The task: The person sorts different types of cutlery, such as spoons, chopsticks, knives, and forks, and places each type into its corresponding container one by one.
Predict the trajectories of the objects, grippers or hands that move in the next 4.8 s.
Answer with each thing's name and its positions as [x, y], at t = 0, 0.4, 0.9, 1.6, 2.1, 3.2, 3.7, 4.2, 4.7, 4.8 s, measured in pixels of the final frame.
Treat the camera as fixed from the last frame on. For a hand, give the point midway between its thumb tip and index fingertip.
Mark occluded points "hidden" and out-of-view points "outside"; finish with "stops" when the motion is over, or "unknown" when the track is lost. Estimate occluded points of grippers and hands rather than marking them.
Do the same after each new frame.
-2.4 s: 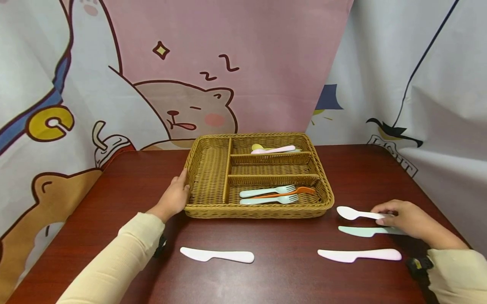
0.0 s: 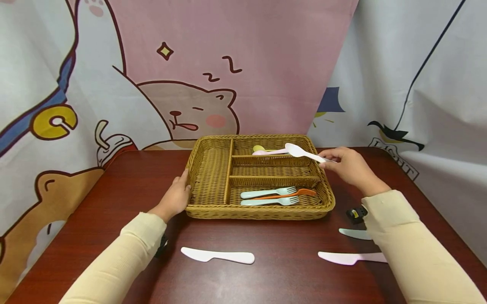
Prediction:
white plastic spoon: [307, 155] [294, 149] [282, 149] [277, 147] [272, 147] [270, 151] [270, 153] [271, 153] hidden hidden
right hand: [325, 162] [313, 156] [301, 153] [296, 149] [290, 148] [288, 152] [288, 152] [288, 146] stops

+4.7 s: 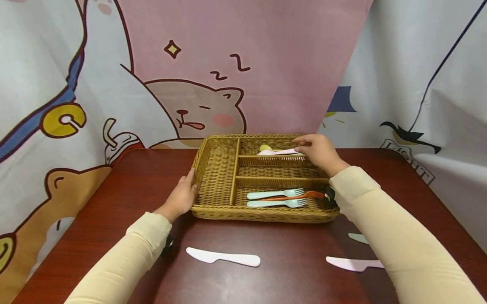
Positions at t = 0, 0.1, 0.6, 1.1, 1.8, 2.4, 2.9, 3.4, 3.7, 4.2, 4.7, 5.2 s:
right hand: [300, 146] [300, 146] [302, 156] [299, 170] [276, 202] [250, 229] [238, 243] [238, 253] [237, 257] [237, 260] stops

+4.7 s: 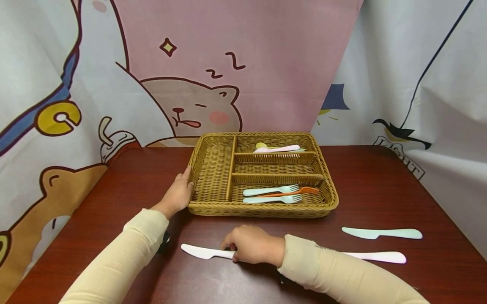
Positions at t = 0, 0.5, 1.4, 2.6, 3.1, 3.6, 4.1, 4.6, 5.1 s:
white plastic knife: [217, 253] [216, 254] [209, 222] [200, 177] [202, 170] [202, 167] [199, 169] [201, 171] [202, 175]
right hand: [232, 258] [233, 258] [226, 230] [208, 187] [208, 178] [205, 174] [202, 175] [203, 178] [205, 181]

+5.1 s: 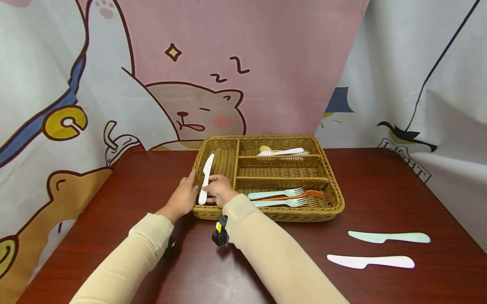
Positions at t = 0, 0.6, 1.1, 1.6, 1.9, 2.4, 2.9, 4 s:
right hand: [209, 184] [210, 188] [209, 186] [208, 178] [209, 175] [216, 175] [226, 175] [285, 199]

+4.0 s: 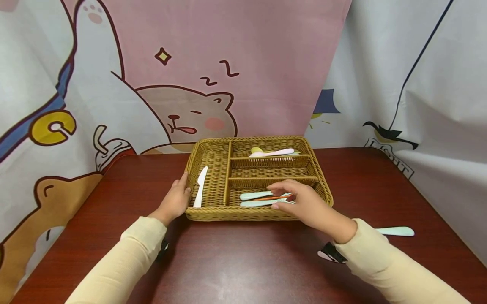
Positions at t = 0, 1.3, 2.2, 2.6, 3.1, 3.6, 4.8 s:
pink plastic knife: [323, 255] [323, 255] [323, 255] [359, 255] [359, 255] [359, 254] [335, 212]
right hand: [275, 198] [340, 227] [365, 251] [368, 256] [370, 259] [370, 259] [341, 217]

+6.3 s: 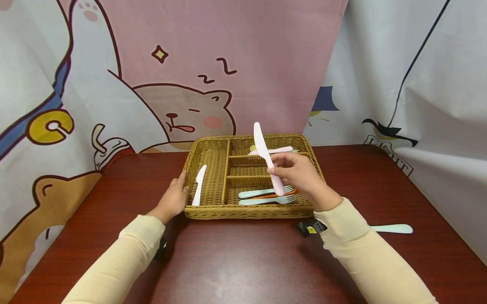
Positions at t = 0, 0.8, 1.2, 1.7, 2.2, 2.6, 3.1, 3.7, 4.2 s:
pink plastic knife: [268, 159] [238, 157] [226, 160] [209, 164] [200, 169] [197, 172] [197, 176] [197, 181] [200, 181]
right hand: [274, 167] [241, 160] [228, 162] [211, 166] [203, 171] [200, 174] [200, 179] stops

